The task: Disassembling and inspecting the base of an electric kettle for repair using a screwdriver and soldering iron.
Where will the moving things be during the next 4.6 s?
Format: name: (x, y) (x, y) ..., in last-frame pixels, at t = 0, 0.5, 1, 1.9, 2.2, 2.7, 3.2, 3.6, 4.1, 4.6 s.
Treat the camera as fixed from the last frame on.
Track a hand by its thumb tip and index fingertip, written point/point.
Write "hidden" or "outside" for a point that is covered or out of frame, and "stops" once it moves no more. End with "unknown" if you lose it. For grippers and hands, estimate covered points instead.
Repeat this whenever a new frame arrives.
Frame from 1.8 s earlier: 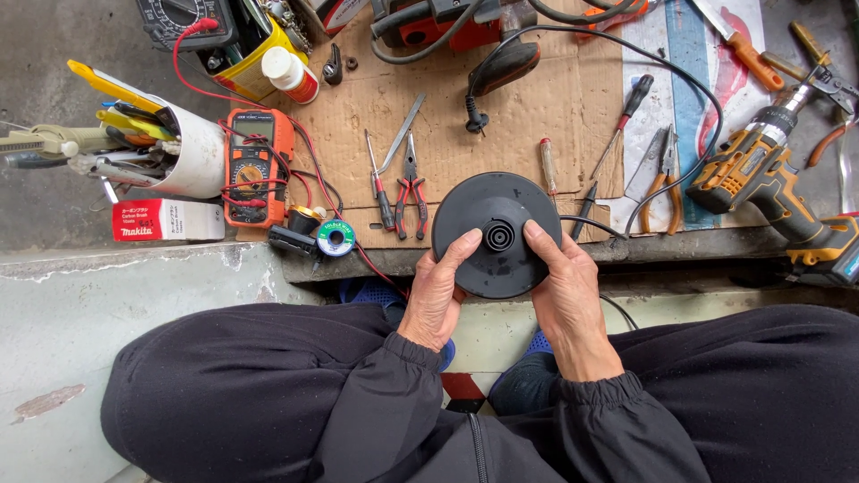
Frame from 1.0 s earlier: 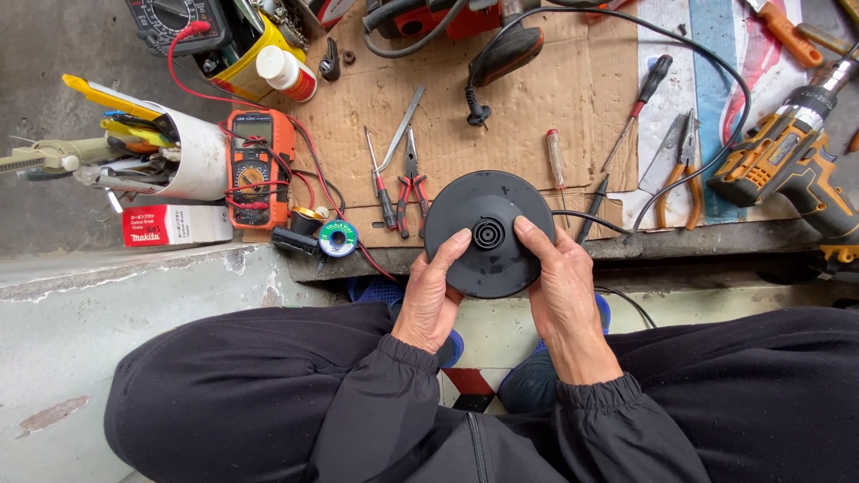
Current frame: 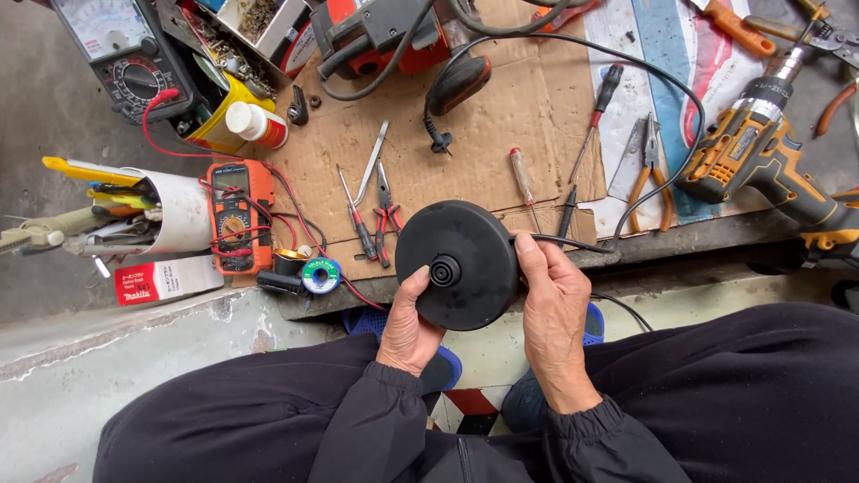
round black kettle base shell: (460, 255) (453, 243) (458, 250) (459, 248) (458, 248) (460, 250) (449, 258) (448, 265) (448, 254) (524, 242)
black kettle connector housing: (443, 272) (453, 266) (465, 270) (467, 269) (467, 268) (469, 269) (458, 278) (465, 282) (452, 275) (441, 282)
left hand: (424, 268)/(435, 250) (433, 263)/(434, 249) (442, 272)/(442, 256) (436, 265)/(441, 257) (436, 270)/(442, 261) (442, 271)/(444, 257) (448, 294)/(434, 257) (459, 301)/(438, 260) (366, 268)/(413, 242) (441, 282)/(439, 258)
right hand: (525, 243)/(510, 246) (508, 238)/(509, 235) (513, 240)/(517, 243) (509, 238)/(509, 243) (507, 241)/(508, 246) (514, 243)/(513, 245) (510, 252)/(510, 258) (511, 255)/(508, 257) (519, 275)/(518, 266) (525, 288)/(507, 270)

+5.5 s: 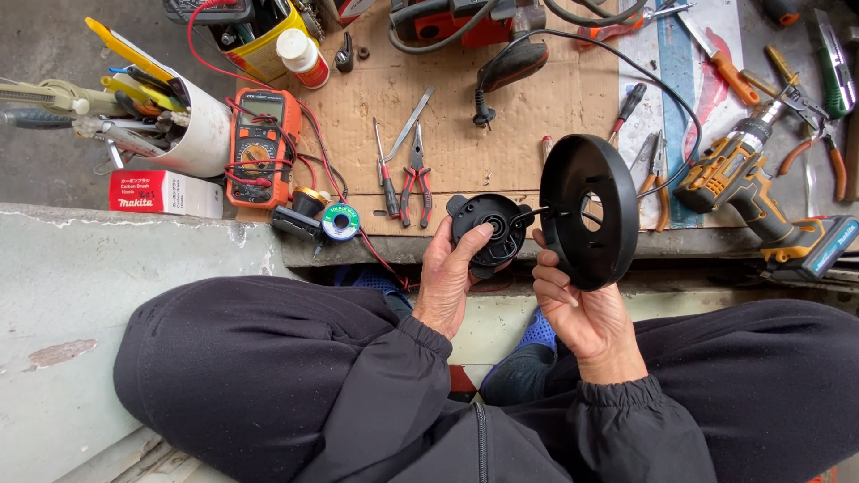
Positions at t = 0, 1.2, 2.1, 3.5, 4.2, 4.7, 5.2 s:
round black kettle base shell: (589, 211) (587, 213) (533, 230) (493, 206) stops
left hand: (491, 228)/(484, 208) (482, 225)/(475, 204) (440, 210)/(477, 204) (421, 196)/(462, 190) (444, 198)/(458, 194) (455, 220)/(460, 219) (460, 217)/(462, 215)
right hand: (566, 250)/(535, 232) (563, 251)/(534, 231) (560, 241)/(542, 229) (556, 233)/(545, 225) (551, 229)/(542, 222) (543, 223)/(538, 216) (540, 214)/(538, 210)

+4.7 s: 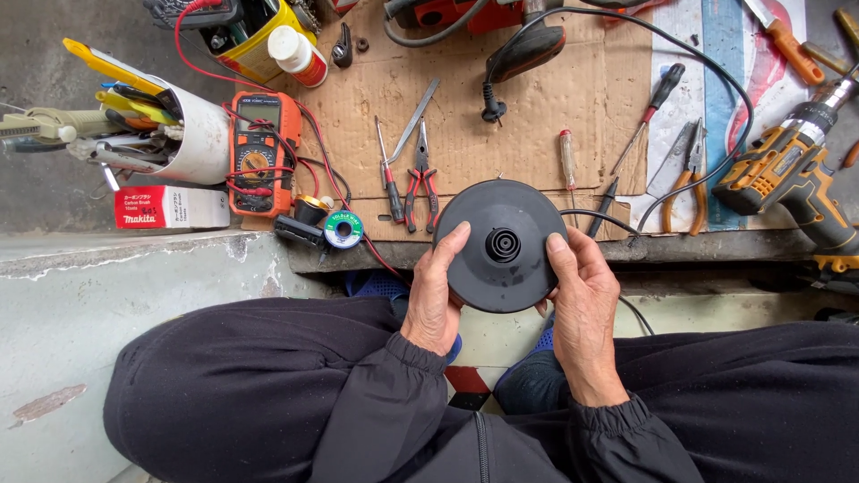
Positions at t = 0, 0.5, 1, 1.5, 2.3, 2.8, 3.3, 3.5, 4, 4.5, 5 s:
left hand: (460, 232)/(467, 228) (464, 231)/(468, 225) (494, 246)/(464, 215) (501, 250)/(472, 217) (501, 248)/(477, 219) (506, 252)/(483, 220) (505, 255)/(482, 223) (506, 256)/(482, 226) (506, 259)/(483, 227) (513, 262)/(492, 227) (509, 255)/(485, 219)
right hand: (555, 238)/(551, 228) (551, 231)/(550, 224) (546, 232)/(548, 227) (545, 233)/(550, 222) (547, 232)/(554, 220) (555, 231)/(561, 215) (563, 228)/(557, 220) (574, 230)/(562, 229) (576, 227)/(567, 232) (581, 222)/(577, 236) (559, 232)/(573, 219)

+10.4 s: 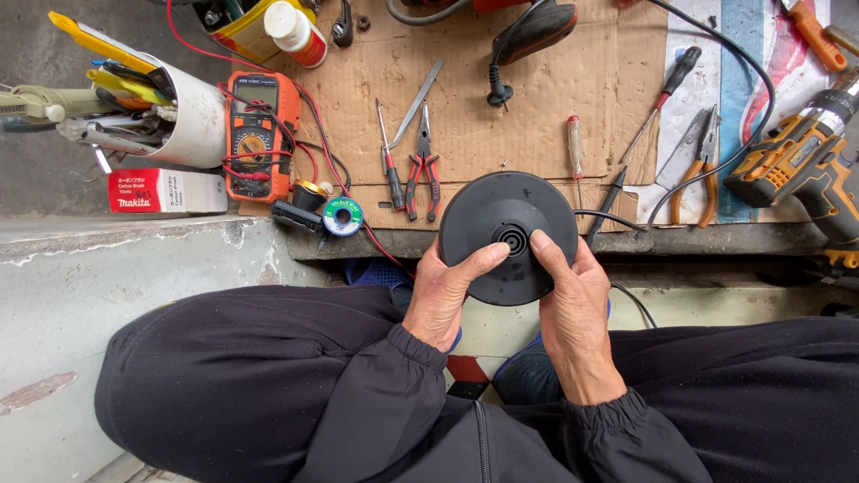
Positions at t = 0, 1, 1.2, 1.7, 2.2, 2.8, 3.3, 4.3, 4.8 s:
round black kettle base shell: (509, 217) (517, 230) (517, 231) (520, 232) (520, 234) (515, 234) (520, 235) (529, 254) (556, 295)
black kettle connector housing: (510, 240) (516, 253) (515, 252) (522, 253) (523, 253) (519, 256) (519, 257) (537, 240) (576, 277)
left hand: (507, 248)/(481, 210) (509, 236)/(492, 223) (506, 234)/(492, 224) (502, 236)/(494, 225) (501, 236)/(496, 228) (499, 237)/(492, 229) (501, 235)/(495, 216) (443, 272)/(473, 213) (563, 310)/(604, 318)
right hand: (532, 232)/(540, 221) (539, 237)/(544, 230) (544, 234)/(542, 230) (542, 233)/(543, 230) (546, 232)/(544, 231) (544, 236)/(545, 236) (543, 239)/(544, 242) (565, 234)/(563, 235) (587, 261)/(575, 245)

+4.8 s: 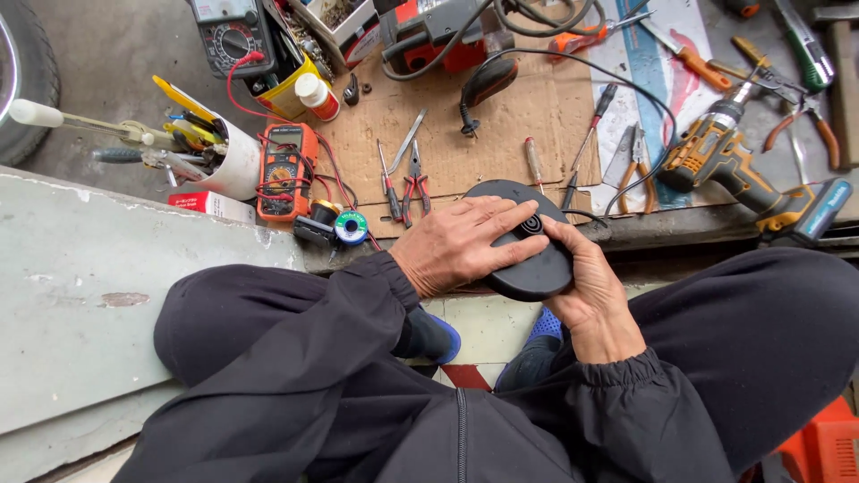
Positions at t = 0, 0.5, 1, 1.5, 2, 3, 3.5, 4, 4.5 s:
round black kettle base shell: (518, 241) (540, 239) (403, 113) (408, 171) (421, 175) (446, 184) stops
black kettle connector housing: (530, 224) (469, 168) (409, 114) (409, 171) (419, 172) (445, 181) stops
left hand: (519, 239)/(548, 237) (543, 249)/(565, 236) (421, 116)/(391, 108) (415, 166)/(394, 175) (430, 165)/(410, 175) (448, 169)/(439, 179) (453, 173)/(445, 183) stops
right hand: (541, 219)/(533, 213) (571, 214)/(560, 212) (569, 158)/(557, 165) (480, 194)/(479, 181) (481, 183)/(485, 185) (471, 170)/(472, 177) (472, 170)/(477, 175) (468, 167)/(473, 170) (474, 176)/(475, 172)

